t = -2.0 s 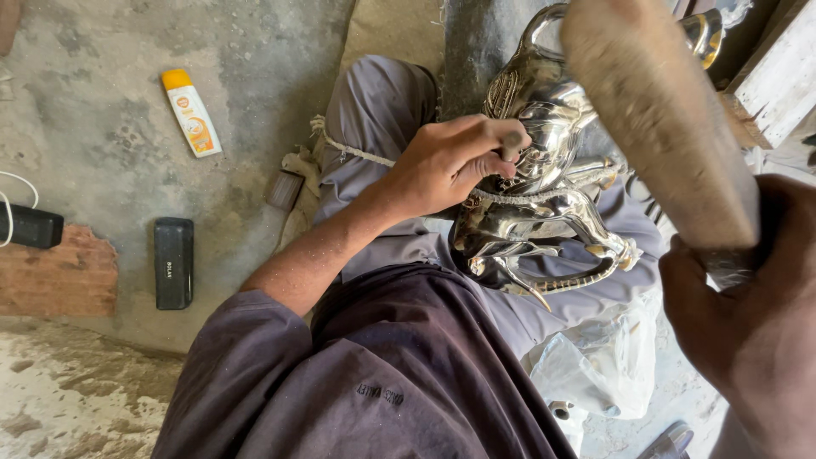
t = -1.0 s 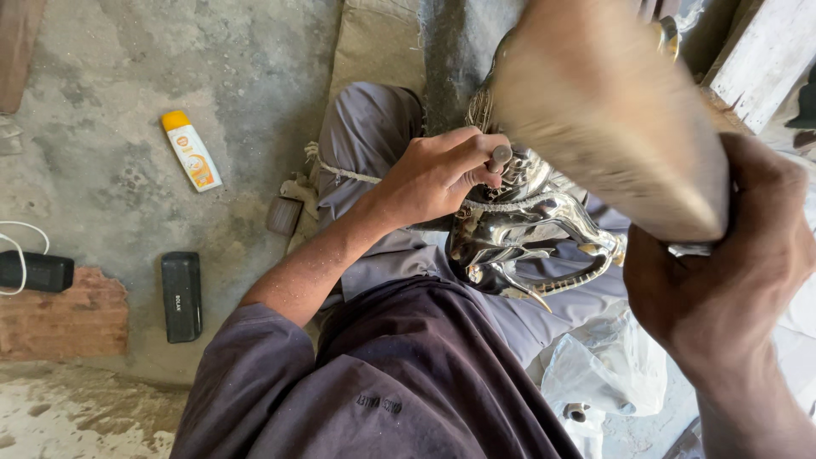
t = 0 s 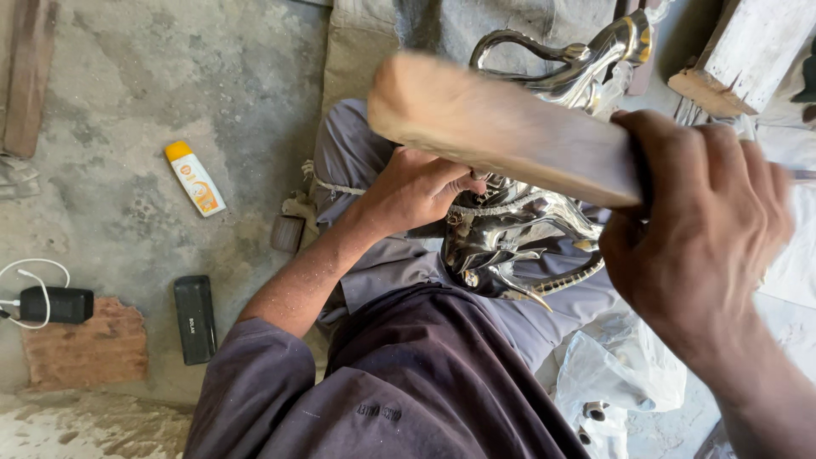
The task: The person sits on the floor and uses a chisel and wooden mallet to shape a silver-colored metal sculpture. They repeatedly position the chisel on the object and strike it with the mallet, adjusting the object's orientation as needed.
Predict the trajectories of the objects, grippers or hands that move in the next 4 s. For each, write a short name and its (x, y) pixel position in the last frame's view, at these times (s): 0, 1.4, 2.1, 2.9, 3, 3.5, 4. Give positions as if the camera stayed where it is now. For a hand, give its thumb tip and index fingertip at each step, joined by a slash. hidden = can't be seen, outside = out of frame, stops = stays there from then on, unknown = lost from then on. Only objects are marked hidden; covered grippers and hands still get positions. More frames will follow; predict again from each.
wooden mallet: (535, 140) (659, 317) (693, 203) (541, 38) (526, 122) (527, 107) (514, 101)
small metal chisel: hidden (353, 180) (414, 157) (454, 157) (454, 165) stops
left hand: (480, 191)/(483, 172) (380, 201)/(364, 174) (440, 190)/(425, 155) (464, 190)/(453, 159) (465, 192)/(452, 164) (461, 196)/(445, 173) (457, 198)/(444, 177)
right hand: (633, 174)/(634, 143) (607, 314)/(630, 314) (622, 252)/(644, 240) (584, 121)/(608, 50) (592, 136)/(594, 74) (612, 149)/(606, 96) (611, 162)/(609, 105)

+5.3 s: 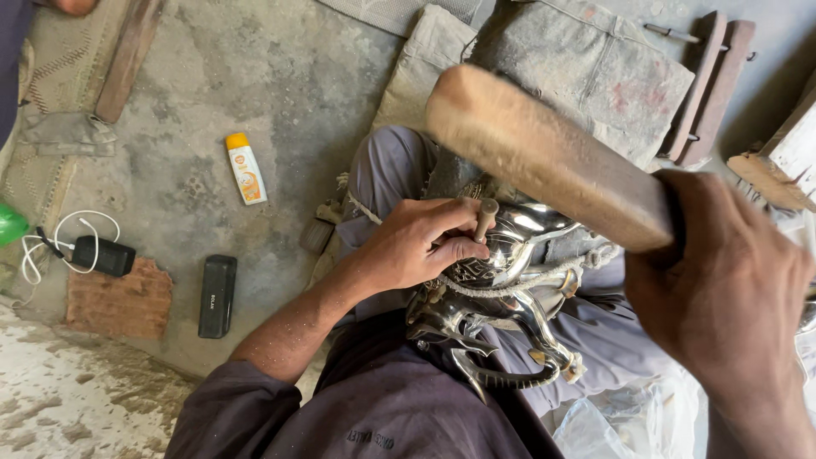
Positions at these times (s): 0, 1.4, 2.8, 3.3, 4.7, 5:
wooden mallet: (567, 166) (582, 139) (551, 225) (534, 218) (527, 227) (555, 161)
small metal chisel: (483, 223) (486, 227) (477, 242) (473, 241) (467, 246) (448, 224)
left hand: (486, 254)/(479, 230) (483, 256)/(482, 231) (479, 259)/(479, 237) (478, 263)/(479, 240) (469, 258)/(478, 240) (462, 252)/(452, 233)
right hand: (642, 232)/(663, 188) (619, 246)/(644, 206) (614, 251)/(627, 228) (619, 274)/(632, 241) (614, 278)/(631, 256) (604, 271)/(656, 221)

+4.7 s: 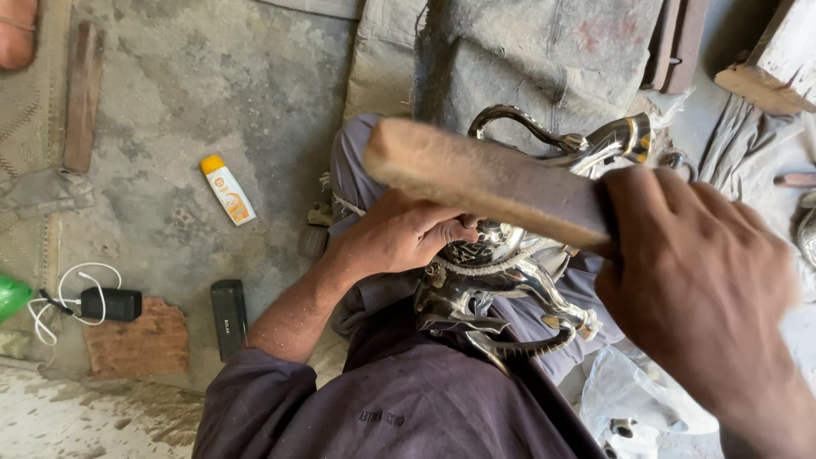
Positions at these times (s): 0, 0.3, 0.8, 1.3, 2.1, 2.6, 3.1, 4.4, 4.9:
wooden mallet: (523, 194) (537, 124) (512, 181) (516, 177) (509, 182) (508, 180) (504, 176) (678, 158) (748, 159)
small metal chisel: (468, 223) (444, 206) (449, 220) (446, 215) (445, 223) (436, 219) (435, 222) (424, 173) (458, 196)
left hand: (472, 235)/(477, 215) (463, 231)/(450, 214) (465, 235)/(456, 225) (463, 235)/(454, 223) (456, 237)/(452, 222) (450, 239)/(448, 225) (444, 237)/(443, 225) (441, 204)/(432, 181) (457, 223)/(472, 182)
right hand: (618, 227)/(631, 203) (606, 223)/(649, 165) (587, 184)/(581, 127) (578, 180)/(579, 131) (573, 174)/(568, 132) (562, 175)/(561, 128) (558, 165)/(556, 136) (647, 231)/(716, 169) (648, 229)/(695, 167)

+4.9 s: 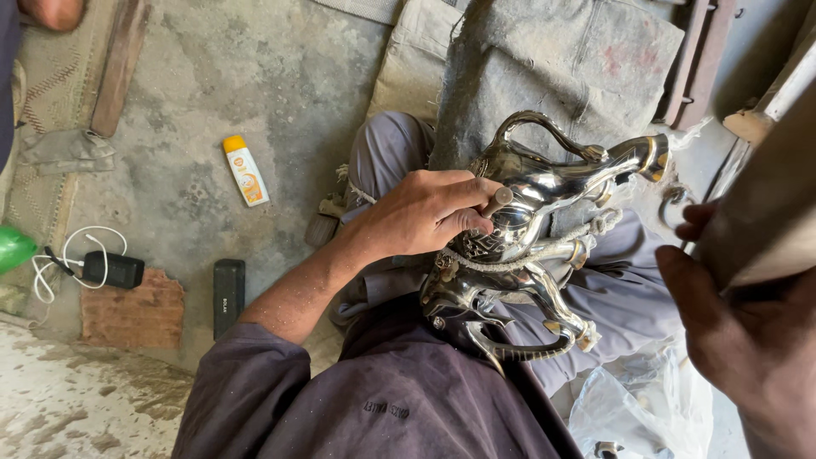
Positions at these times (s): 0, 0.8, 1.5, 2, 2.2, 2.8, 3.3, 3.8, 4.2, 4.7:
wooden mallet: (768, 198) (627, 213) (683, 220) (700, 233) (707, 229) (693, 224) (708, 220) (653, 256) (747, 249) (638, 242)
small metal chisel: (495, 205) (494, 212) (518, 209) (510, 213) (508, 212) (505, 214) (510, 212) (499, 192) (537, 214) (520, 220)
left hand: (490, 230)/(510, 194) (493, 237)/(513, 200) (506, 238)/(533, 196) (495, 240)/(534, 196) (494, 238)/(525, 196) (487, 238)/(523, 197) (490, 240)/(520, 196) (502, 228)/(516, 192) (516, 247)/(554, 200) (498, 244)/(539, 207)
right hand: (673, 251)/(720, 200) (713, 269)/(710, 192) (718, 284)/(748, 226) (699, 279)/(737, 218) (694, 278)/(722, 214) (702, 270)/(730, 206) (697, 268)/(718, 226) (716, 300)/(727, 250) (707, 293)/(723, 285) (684, 274)/(708, 236)

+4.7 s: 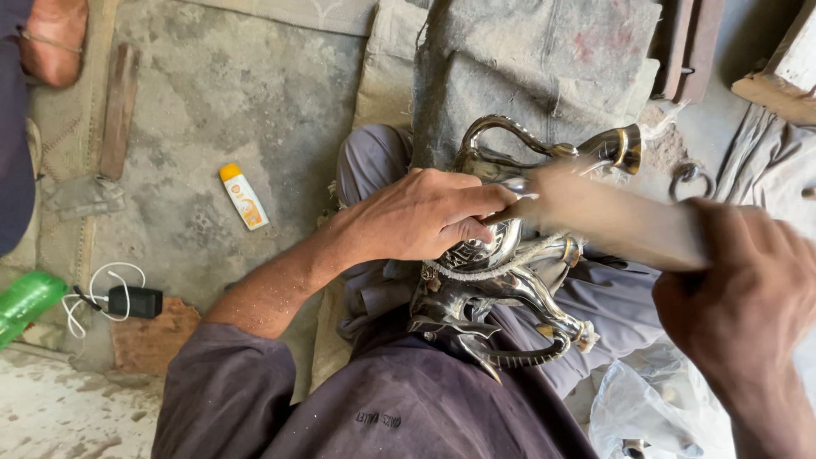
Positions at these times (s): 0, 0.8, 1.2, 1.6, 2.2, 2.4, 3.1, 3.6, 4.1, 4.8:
wooden mallet: (631, 223) (690, 205) (579, 229) (674, 234) (558, 247) (555, 247) (548, 208) (511, 221) (517, 223) (519, 207)
small metal chisel: (507, 213) (492, 219) (477, 227) (487, 226) (472, 231) (469, 230) (466, 224) (449, 228) (454, 233) (461, 225)
left hand: (490, 239)/(523, 199) (475, 241)/(503, 208) (472, 244)/(501, 212) (469, 246)/(499, 212) (465, 252)/(485, 221) (464, 249)/(483, 220) (458, 251)/(476, 214) (455, 251)/(475, 212) (451, 253)/(473, 219) (446, 246)/(458, 220)
right hand: (681, 252)/(700, 210) (640, 255)/(667, 218) (633, 261)/(651, 212) (625, 259)/(656, 215) (628, 276)/(644, 226) (635, 282)/(643, 239) (579, 252)/(605, 216) (562, 235)/(579, 205) (553, 234)/(561, 206) (560, 238)/(565, 204)

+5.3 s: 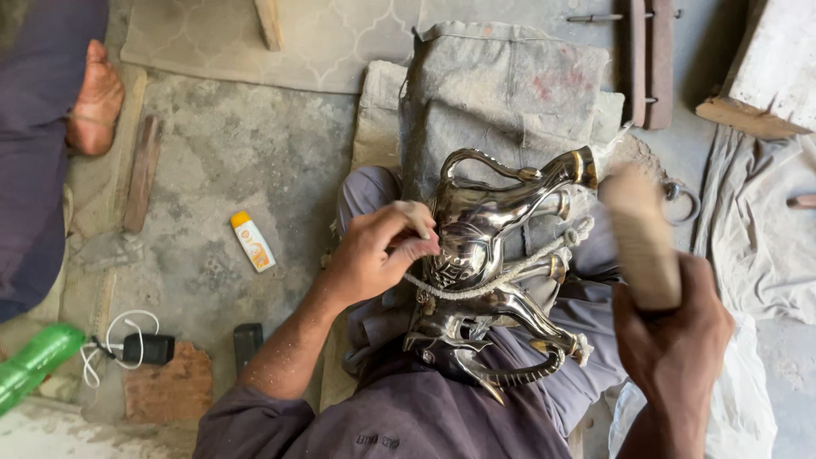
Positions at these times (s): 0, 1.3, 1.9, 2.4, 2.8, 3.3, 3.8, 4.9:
wooden mallet: (641, 242) (538, 427) (538, 427) hidden hidden hidden hidden hidden
small metal chisel: (416, 222) (327, 323) (504, 448) (486, 387) (485, 383) (572, 321) (505, 326) (583, 295)
small dark sharpening stone: hidden hidden (298, 325) (298, 325) (298, 325) (316, 288) (265, 251) hidden
left hand: (433, 245)/(423, 231) (362, 333)/(338, 314) (510, 448)/(500, 427) (470, 382)/(483, 362) (480, 392)/(481, 363) (309, 274)/(300, 251) (291, 248)/(250, 223) (564, 234)/(557, 225)
right hand: (624, 287)/(657, 266) (630, 384)/(625, 371) (682, 421)/(630, 384) (509, 402)/(489, 381) (504, 403)/(482, 383) (594, 329)/(575, 322) (518, 339)/(509, 341) (576, 327)/(589, 302)

